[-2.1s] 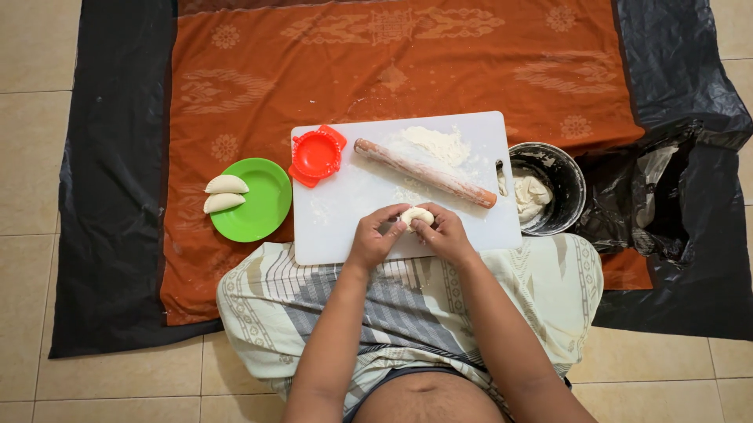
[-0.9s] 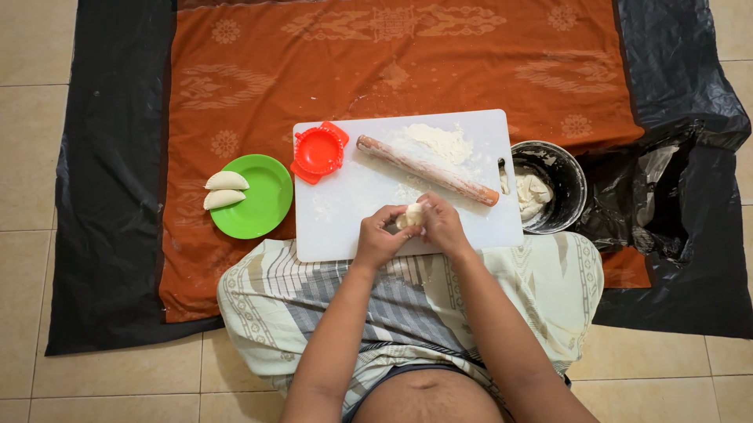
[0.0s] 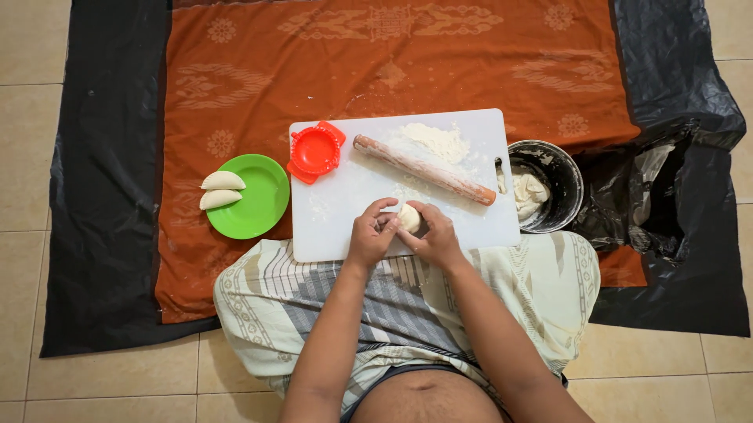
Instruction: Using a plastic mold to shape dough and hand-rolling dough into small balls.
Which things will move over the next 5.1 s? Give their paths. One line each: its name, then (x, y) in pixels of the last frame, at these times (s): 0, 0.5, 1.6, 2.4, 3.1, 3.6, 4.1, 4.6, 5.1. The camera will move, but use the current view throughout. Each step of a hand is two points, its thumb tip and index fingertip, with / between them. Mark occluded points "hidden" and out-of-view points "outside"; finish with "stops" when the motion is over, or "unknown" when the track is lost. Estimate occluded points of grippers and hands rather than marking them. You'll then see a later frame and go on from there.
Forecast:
left hand: (396, 218)/(396, 200) (411, 228)/(411, 202) (395, 211)/(393, 203) (402, 213)/(393, 203) (409, 233)/(405, 206) (397, 210)/(401, 207) (411, 223)/(395, 197) (402, 215)/(402, 217) (406, 221)/(403, 214)
right hand: (397, 231)/(409, 205) (405, 228)/(416, 213) (418, 221)/(409, 204) (407, 228)/(409, 208) (410, 223)/(420, 205) (409, 222)/(412, 207) (436, 207)/(435, 185) (401, 230)/(411, 204) (406, 232)/(427, 203)

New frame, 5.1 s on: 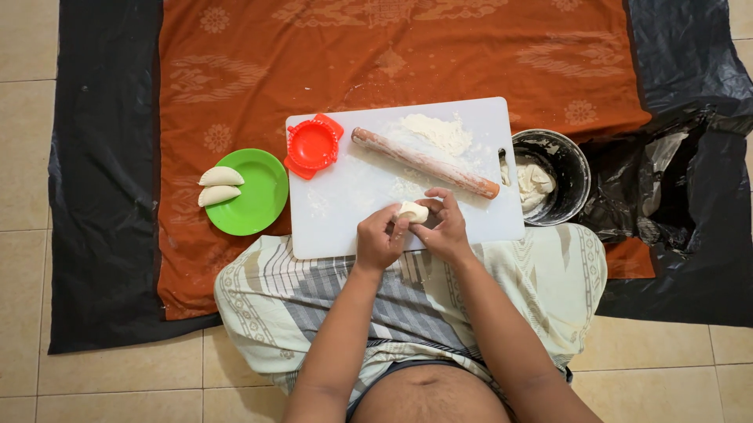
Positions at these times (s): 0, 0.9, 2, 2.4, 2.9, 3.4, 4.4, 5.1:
left hand: (406, 216)/(403, 208) (422, 227)/(409, 194) (425, 235)/(411, 193) (415, 215)/(405, 189) (424, 222)/(413, 214) (402, 223)/(406, 188) (418, 229)/(407, 197) (413, 224)/(402, 190)
right hand: (406, 227)/(428, 196) (416, 214)/(416, 204) (420, 207)/(429, 194) (415, 213)/(427, 189) (415, 216)/(427, 194) (409, 222)/(422, 192) (411, 218)/(414, 202) (415, 212)/(422, 198)

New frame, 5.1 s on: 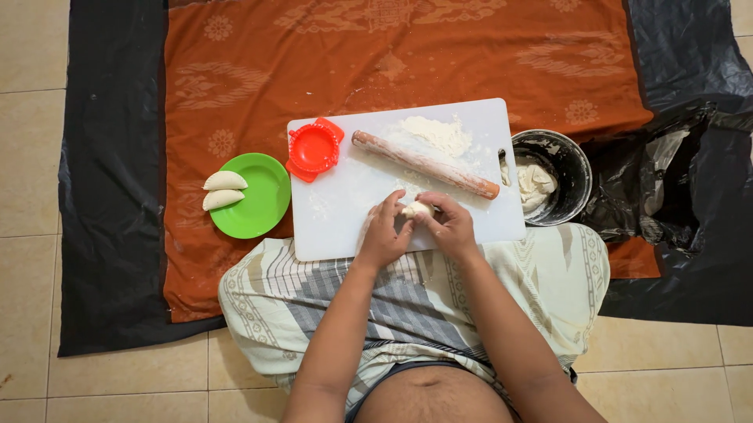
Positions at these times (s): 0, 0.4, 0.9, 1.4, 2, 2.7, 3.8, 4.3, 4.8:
left hand: (414, 225)/(403, 192) (407, 216)/(408, 195) (414, 226)/(399, 189) (403, 227)/(397, 187) (425, 226)/(407, 193) (406, 231)/(400, 185) (423, 223)/(409, 205) (413, 224)/(398, 225) (414, 223)/(402, 199)
right hand: (417, 214)/(423, 200) (417, 217)/(428, 196) (413, 218)/(415, 203) (409, 225)/(414, 202) (412, 219)/(420, 200) (403, 227)/(410, 204) (412, 219)/(418, 204) (399, 238)/(404, 210) (414, 212)/(431, 193)

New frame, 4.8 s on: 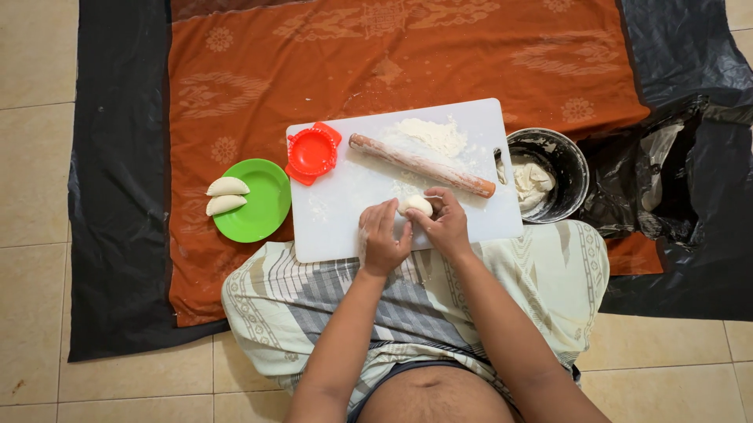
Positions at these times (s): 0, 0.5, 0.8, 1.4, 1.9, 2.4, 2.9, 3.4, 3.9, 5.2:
small white dough ball: (418, 208) (402, 213) (399, 217) (410, 216) (427, 219) (388, 211) (389, 216) (425, 219) (422, 207) (422, 211)
left hand: (410, 223)/(397, 200) (414, 221)/(386, 190) (407, 224)/(383, 190) (394, 242)/(383, 188) (390, 229)/(399, 202) (406, 218)/(386, 193) (398, 219)/(390, 214) (421, 254)/(410, 195) (397, 209)/(400, 189) (376, 193)/(391, 182)
right hand: (410, 212)/(427, 193) (408, 220)/(412, 206) (407, 220)/(409, 196) (403, 230)/(411, 203) (414, 222)/(430, 201) (415, 216)/(417, 188) (416, 206)/(414, 195) (431, 201)/(419, 204) (436, 195)/(430, 181) (400, 199)/(410, 212)

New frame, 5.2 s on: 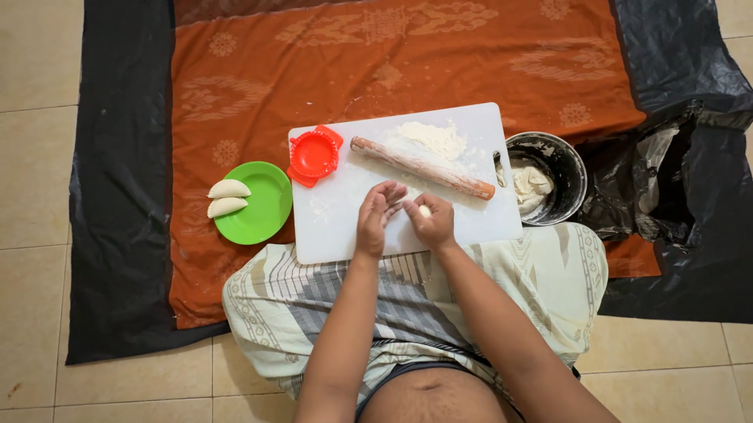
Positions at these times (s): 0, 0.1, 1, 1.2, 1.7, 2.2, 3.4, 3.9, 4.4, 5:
small white dough ball: (425, 211) (425, 203) (398, 223) (406, 220) (426, 215) (384, 198) (429, 216) (421, 217) (419, 197) (393, 215)
left hand: (379, 193)/(394, 183) (393, 196)/(404, 179) (397, 205)/(405, 214) (382, 212)/(387, 185) (382, 204)/(398, 189) (388, 189)/(392, 186) (406, 207)/(412, 206) (401, 206)/(406, 204) (408, 201)/(412, 181) (408, 199)/(409, 211)
right hand: (403, 200)/(413, 213) (413, 194)/(415, 192) (416, 211)/(404, 189) (399, 210)/(395, 192) (398, 208)/(416, 213) (408, 227)/(402, 182) (409, 203)/(420, 217) (401, 208)/(411, 218) (435, 192)/(423, 179) (430, 208)/(414, 199)

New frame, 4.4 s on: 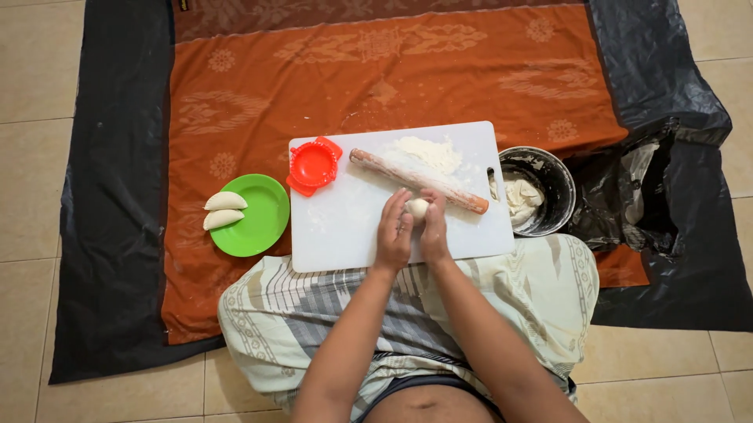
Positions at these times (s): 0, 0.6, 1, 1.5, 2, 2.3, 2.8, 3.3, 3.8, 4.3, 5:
small white dough ball: (416, 209) (391, 227) (391, 226) (397, 219) (397, 218) (399, 219) (393, 214) stops
left hand: (406, 213)/(410, 194) (406, 211)/(407, 223) (399, 215)/(403, 214) stops
right hand: (432, 205)/(420, 192) (428, 220)/(411, 212) (417, 222)/(405, 218) (413, 215)/(402, 211) (414, 216)/(403, 211) (412, 221)/(405, 213) (396, 228)/(399, 207) (403, 225)/(401, 214) (398, 227)/(397, 214) (405, 220)/(398, 214) (398, 220)/(397, 212)

